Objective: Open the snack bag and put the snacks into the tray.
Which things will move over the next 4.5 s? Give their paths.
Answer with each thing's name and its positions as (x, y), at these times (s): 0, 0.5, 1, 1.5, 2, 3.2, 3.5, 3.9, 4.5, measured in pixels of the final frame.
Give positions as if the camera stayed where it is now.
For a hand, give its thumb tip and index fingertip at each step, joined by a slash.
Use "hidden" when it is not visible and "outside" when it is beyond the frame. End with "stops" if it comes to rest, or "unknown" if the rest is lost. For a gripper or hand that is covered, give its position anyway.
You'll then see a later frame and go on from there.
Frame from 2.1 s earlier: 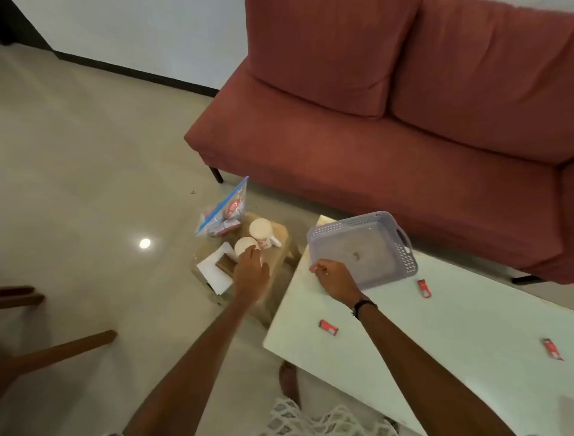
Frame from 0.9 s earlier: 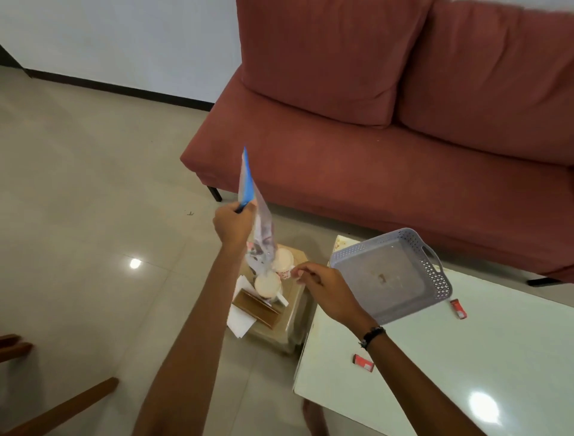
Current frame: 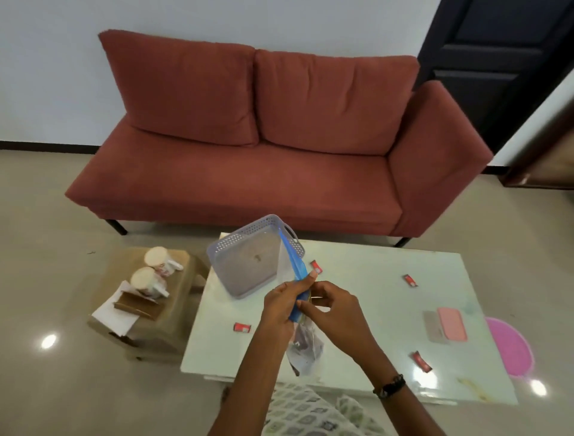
clear zip bag with blue seal: (300, 310) (353, 337) (353, 349) (343, 336) (355, 347) (359, 354) (355, 368) (352, 361) (337, 347)
red and yellow snack packet: hidden hidden hidden hidden hidden (344, 347) (344, 365) (332, 340) (318, 330)
left hand: (320, 273)/(312, 277) (357, 300)/(359, 301) (351, 293)/(355, 306) (341, 305)/(337, 316) (336, 326)/(341, 342) (335, 312)/(334, 324) (337, 318)/(339, 329) (322, 319)/(321, 331) (302, 309)/(306, 327)
right hand: (298, 300)/(300, 289) (348, 316)/(338, 291) (351, 305)/(353, 320) (341, 334)/(343, 336) (357, 323)/(364, 331) (374, 318)/(375, 321) (343, 305)/(343, 305) (339, 295)/(343, 291) (353, 306)/(354, 307)

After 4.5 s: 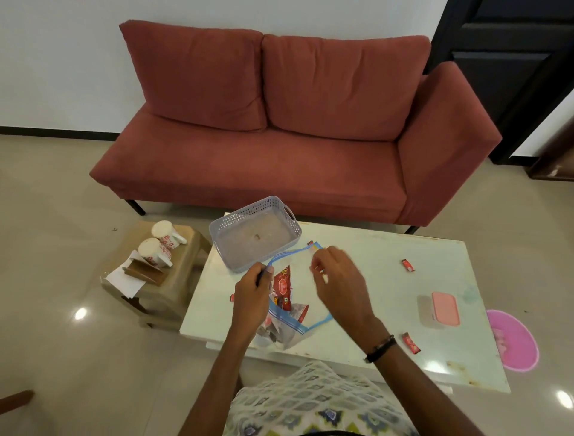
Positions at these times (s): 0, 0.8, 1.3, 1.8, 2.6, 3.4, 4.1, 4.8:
clear zip bag with blue seal: (292, 297) (273, 273) (236, 213) (228, 199) (234, 211) (239, 217) (240, 220) (245, 216)
red and yellow snack packet: (283, 286) (267, 272) (241, 186) (266, 152) (274, 209) (270, 202) stops
red and yellow snack packet: hidden hidden hidden (207, 179) (218, 184) (225, 205) (223, 208) (266, 178)
salted peanuts packet: hidden hidden hidden (216, 207) (220, 217) (226, 222) (231, 225) (237, 227)
left hand: (269, 266)/(271, 281) (246, 246)/(248, 253) (211, 198)/(216, 205) (203, 192)/(206, 198) (210, 208)/(214, 216) (219, 216)/(222, 221) (221, 211)/(224, 215) (226, 215)/(227, 218)
right hand: (316, 265)/(317, 266) (270, 266)/(276, 266) (253, 180)/(256, 182) (278, 148)/(279, 151) (282, 206)/(282, 207) (253, 225)/(252, 227) (249, 231)/(244, 225) (292, 192)/(298, 196)

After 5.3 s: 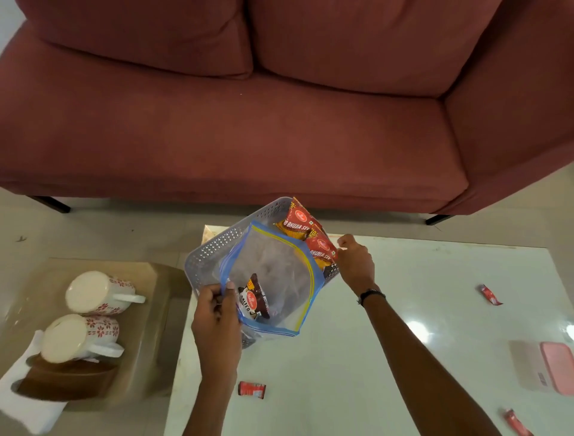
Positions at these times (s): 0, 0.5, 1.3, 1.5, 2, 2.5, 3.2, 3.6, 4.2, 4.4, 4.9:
clear zip bag with blue seal: (271, 280) (270, 288) (271, 310) (270, 311) (253, 293) (251, 296) (242, 299) (227, 306) (235, 301) (240, 300) (253, 296)
salted peanuts packet: (253, 299) (252, 303) (255, 305) (246, 304) (270, 237) (293, 249) (271, 261) (255, 259) (287, 255) stops
left hand: (228, 284)/(232, 290) (230, 290)/(234, 298) (227, 301)/(229, 305) (226, 303)/(229, 307) (209, 294)/(212, 294) (207, 297)/(210, 295) (203, 300)/(206, 299) (183, 308)/(189, 309) (191, 302)/(197, 305) (197, 302)/(200, 302) (206, 297)/(212, 297)
right hand: (342, 248)/(342, 246) (271, 282)/(258, 272) (271, 305)/(260, 301) (262, 302)/(256, 301) (319, 233)/(304, 219) (314, 243)/(308, 230) (303, 271)/(294, 257) (260, 276)/(240, 242) (285, 233)/(292, 238) (302, 237)/(307, 244) (306, 256)/(317, 243)

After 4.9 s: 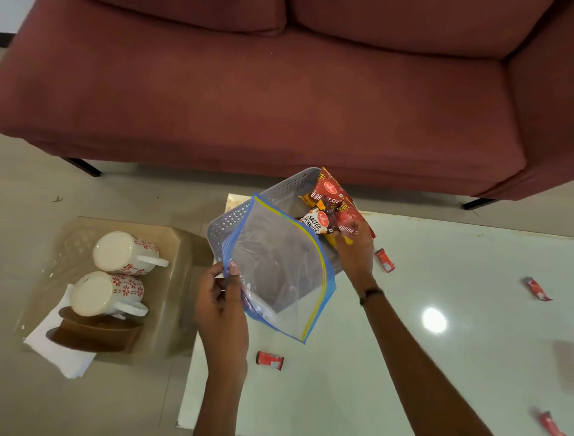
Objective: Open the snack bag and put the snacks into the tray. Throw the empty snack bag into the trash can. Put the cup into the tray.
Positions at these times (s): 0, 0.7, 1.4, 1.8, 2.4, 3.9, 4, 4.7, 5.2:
clear zip bag with blue seal: (278, 267) (449, 295) outside outside outside hidden hidden hidden hidden
white mug with red pattern: (124, 253) (124, 253) (124, 253) (124, 253) (124, 253) (124, 253) (124, 253) (123, 254) (133, 244)
white mug with red pattern: (105, 295) (105, 295) (105, 295) (105, 295) (105, 295) (105, 295) (105, 295) (104, 294) (99, 282)
left hand: (230, 264)/(235, 265) (427, 329)/(374, 288) outside outside outside (310, 354)/(314, 340) (254, 348)/(259, 335) (141, 307)/(137, 303) (133, 294)/(132, 289)
right hand: (335, 231)/(347, 219) (497, 348)/(477, 332) outside outside outside (359, 315)/(346, 305) (305, 306)/(294, 298) (150, 264)/(153, 260) (161, 261)/(157, 252)

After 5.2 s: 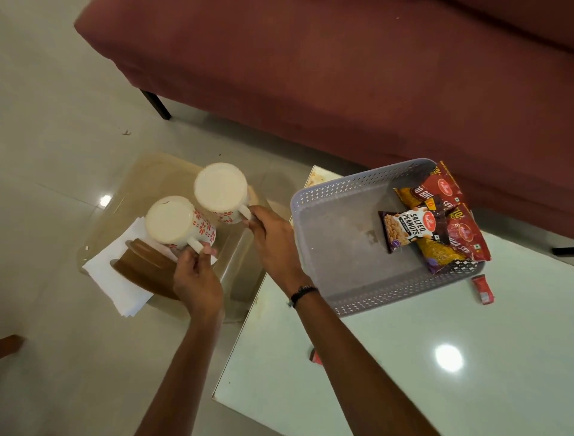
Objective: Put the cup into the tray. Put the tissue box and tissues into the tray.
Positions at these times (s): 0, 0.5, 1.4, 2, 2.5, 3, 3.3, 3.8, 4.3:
white mug with red pattern: (222, 191) (421, 238) (381, 246) (379, 238) stops
white mug with red pattern: (178, 224) (353, 208) (360, 201) stops
brown wooden tissue holder: (146, 270) (146, 270) (146, 270) (146, 270) (146, 270) (146, 270) (149, 264) (209, 237) (323, 245)
left hand: (210, 248)/(209, 242) (355, 241)/(357, 246) (342, 228)/(340, 215) (337, 221)/(338, 218) (315, 229)/(317, 213) (173, 289)/(167, 273) (147, 283)/(110, 276) (211, 273)/(185, 248) (329, 261)/(316, 239)
right hand: (248, 219)/(244, 209) (422, 276)/(418, 273) (380, 275)/(385, 269) (361, 251)/(350, 250) (364, 276)/(366, 266) (239, 264)/(232, 254) (157, 274)/(165, 255) (228, 269)/(229, 252) (344, 268)/(339, 260)

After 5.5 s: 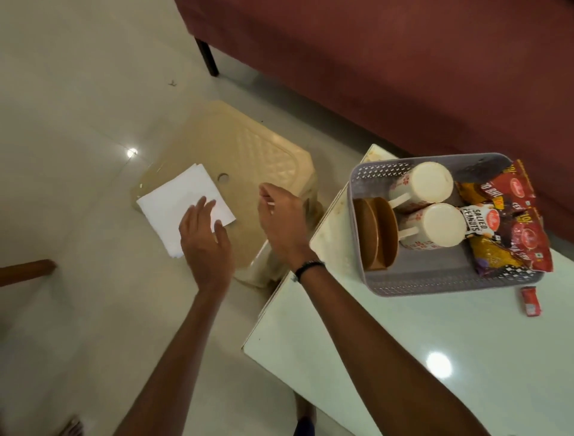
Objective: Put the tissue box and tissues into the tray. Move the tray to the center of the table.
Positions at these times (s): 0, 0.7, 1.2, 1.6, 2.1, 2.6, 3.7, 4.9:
stack of white tissues: (181, 205) (172, 202) (271, 182) (386, 223) (391, 213) (384, 211) (386, 230) (386, 230)
gray perforated plastic tray: (442, 225) (442, 225) (442, 225) (442, 225) (442, 225) (442, 225) (444, 229) outside
left hand: (213, 222)/(209, 203) (208, 218)/(187, 199) (261, 180)/(227, 180) (372, 223)/(356, 207) (398, 226)/(378, 190) (391, 226)/(384, 220) (360, 214)/(372, 224) (556, 420)/outside
right hand: (266, 199)/(260, 199) (198, 211)/(207, 209) (289, 189)/(295, 176) (409, 229)/(413, 227) (403, 226)/(406, 228) (393, 232)/(396, 237) (538, 202)/(526, 215) outside

